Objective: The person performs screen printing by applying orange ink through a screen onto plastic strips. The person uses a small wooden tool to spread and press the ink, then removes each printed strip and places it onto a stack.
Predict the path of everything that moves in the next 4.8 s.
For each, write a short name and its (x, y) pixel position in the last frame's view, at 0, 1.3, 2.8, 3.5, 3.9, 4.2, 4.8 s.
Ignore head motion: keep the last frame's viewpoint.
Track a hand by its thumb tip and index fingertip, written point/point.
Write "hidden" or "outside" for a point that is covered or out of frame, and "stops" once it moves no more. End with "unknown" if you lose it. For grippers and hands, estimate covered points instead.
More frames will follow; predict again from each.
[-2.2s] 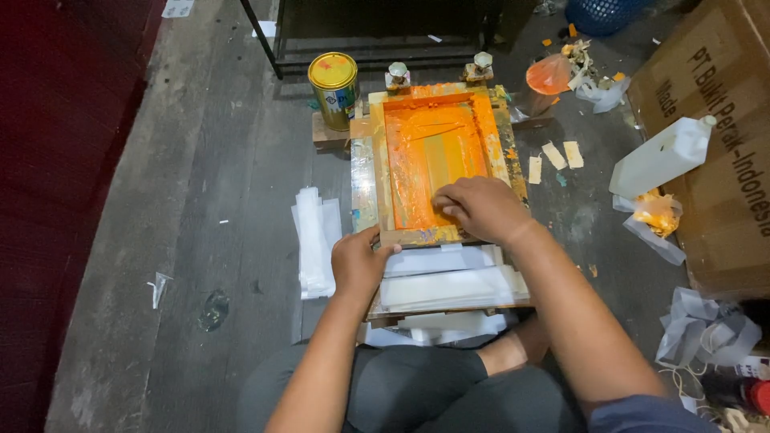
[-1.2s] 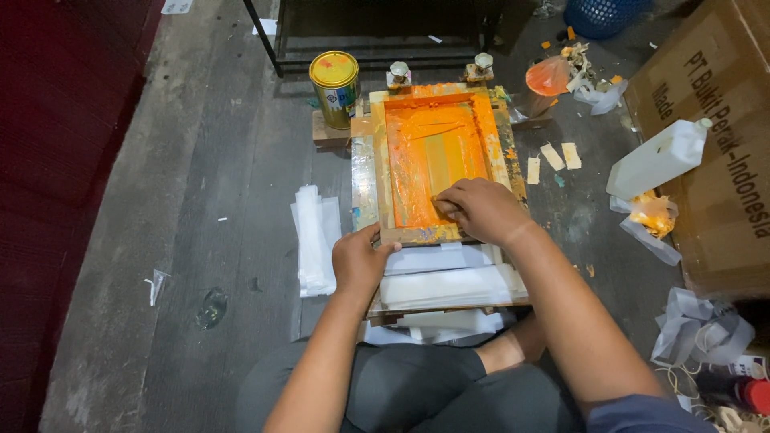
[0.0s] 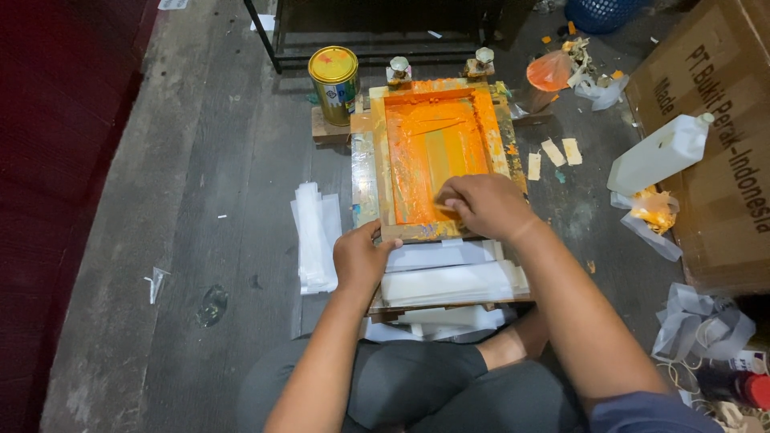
small wooden squeegee: (448, 207) (443, 203) (441, 196) (438, 192) (437, 197) (438, 203) (437, 194)
right hand: (451, 202)/(446, 197) (447, 206)/(437, 194) (448, 205)/(438, 197) (450, 199)/(435, 186) (443, 206)/(432, 194) (446, 212)/(434, 200) (445, 201)/(434, 191)

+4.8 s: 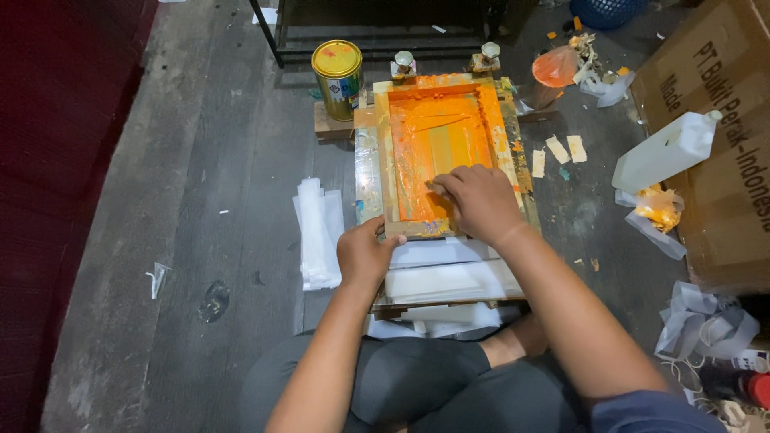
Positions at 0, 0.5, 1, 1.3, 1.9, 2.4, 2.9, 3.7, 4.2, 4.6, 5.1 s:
wooden printing screen with orange ink: (443, 155) (442, 154) (442, 154) (442, 154) (442, 154) (443, 155) (442, 154) (446, 127) (449, 117) stops
small wooden squeegee: (440, 190) (442, 201) (444, 217) (446, 217) (493, 199) (488, 211) (488, 210) (522, 145) (534, 122) stops
left hand: (403, 239)/(383, 218) (402, 239)/(383, 219) (402, 238)/(382, 218) (400, 238)/(382, 218) (402, 239)/(382, 218) (402, 239)/(383, 219) (401, 239)/(383, 218) (390, 218)/(388, 205) (462, 260)/(458, 241) (452, 256)/(451, 239) (446, 244)/(448, 237)
right hand: (448, 196)/(437, 186) (451, 211)/(442, 201) (452, 226)/(443, 217) (457, 224)/(446, 212) (511, 221)/(492, 194) (494, 236)/(493, 207) (485, 232)/(488, 203) (500, 188)/(505, 155) (503, 164)/(510, 126) stops

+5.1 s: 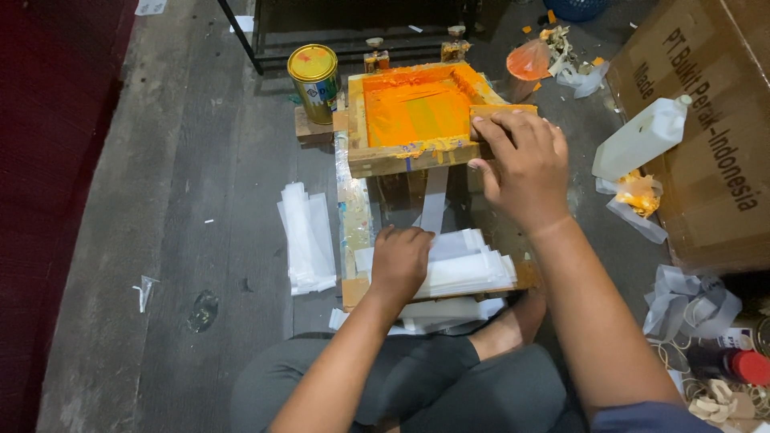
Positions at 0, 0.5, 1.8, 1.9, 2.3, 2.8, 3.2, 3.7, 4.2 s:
wooden printing screen with orange ink: (421, 115) (421, 118) (419, 152) stops
small wooden squeegee: (500, 117) (499, 122) (470, 213) (470, 211) (491, 200) stops
translucent plastic strip: (433, 202) (431, 215) (422, 214) (421, 208) (436, 196) (430, 242) (442, 233) (448, 243) (446, 237)
left hand: (429, 242)/(431, 235) (402, 234)/(407, 229) (373, 228)/(378, 224) (374, 226)/(375, 220) (395, 226)/(390, 217) (398, 275)/(386, 262) (385, 271)/(375, 258) (377, 267)/(367, 258) (362, 258)/(355, 252)
right hand: (477, 160)/(477, 123) (476, 166)/(477, 132) (464, 228)/(457, 201) (467, 224)/(461, 203) (454, 250)/(451, 223) (398, 258)/(400, 265) (435, 228)/(430, 224) (482, 221)/(478, 206) (495, 218)/(484, 209)

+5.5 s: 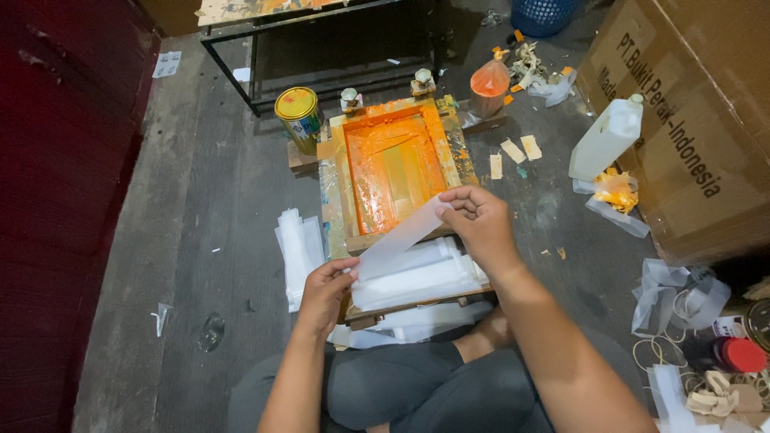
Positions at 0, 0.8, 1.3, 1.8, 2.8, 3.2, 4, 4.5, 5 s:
right hand: (438, 211)/(439, 196) (405, 230)/(403, 223) (385, 259)/(380, 254) (385, 261)/(380, 259) (384, 258)/(382, 256) (385, 256)/(383, 257) (410, 239)/(408, 241) (436, 211)/(433, 199) (452, 197)/(453, 183)

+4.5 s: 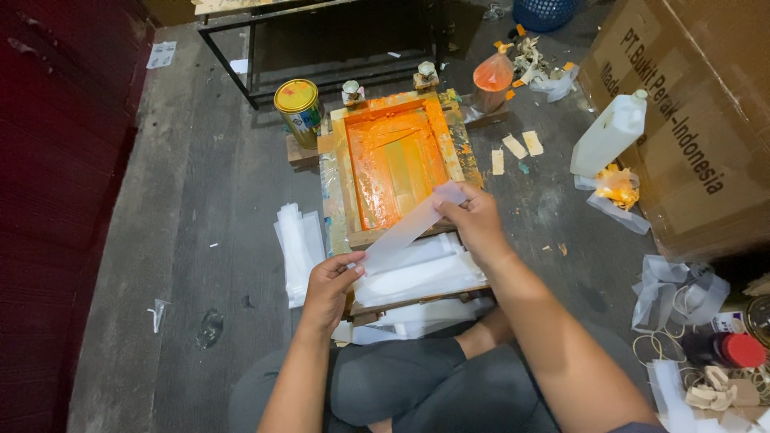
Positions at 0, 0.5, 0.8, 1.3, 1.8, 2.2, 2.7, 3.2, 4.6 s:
translucent plastic strip: (409, 227) (409, 226) (409, 227) (409, 229) (409, 230) (409, 230) (405, 230) (404, 224) (378, 232)
left hand: (366, 269)/(362, 251) (366, 268)/(362, 250) (366, 268)/(362, 249) (364, 267)/(360, 247) (365, 266)/(359, 245) (367, 267)/(361, 245) (363, 265)/(357, 245) (360, 260)/(352, 247) (324, 263)/(324, 258)
right hand: (439, 205)/(435, 193) (455, 191)/(456, 178) (450, 193)/(450, 178) (447, 193)/(448, 179) (444, 194)/(445, 181) (444, 195)/(445, 182) (449, 191)/(453, 180) (448, 193)/(452, 179) (425, 211)/(426, 205)

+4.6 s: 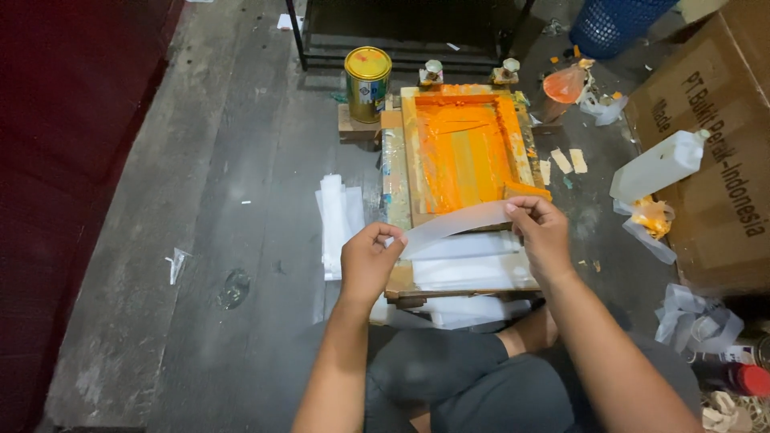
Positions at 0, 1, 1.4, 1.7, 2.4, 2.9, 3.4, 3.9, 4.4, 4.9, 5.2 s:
translucent plastic strip: (452, 221) (353, 207) (336, 211) (338, 220) (342, 212) (353, 242) hidden hidden hidden hidden hidden
left hand: (403, 242)/(400, 237) (346, 244)/(350, 237) (343, 238)/(348, 245) (344, 243)/(346, 257) (345, 247)/(335, 245) (358, 250)/(324, 236) (462, 293)/(440, 253) (444, 290)/(439, 263) (438, 283)/(434, 265) (442, 282)/(437, 267) (444, 281)/(437, 268)
right hand: (508, 208)/(509, 202) (372, 179)/(367, 170) (342, 181)/(336, 177) (336, 208)/(335, 201) (334, 227)/(319, 191) (506, 247)/(504, 204) (551, 274)/(546, 231) (505, 273)/(494, 253) (494, 279)/(477, 261) stops

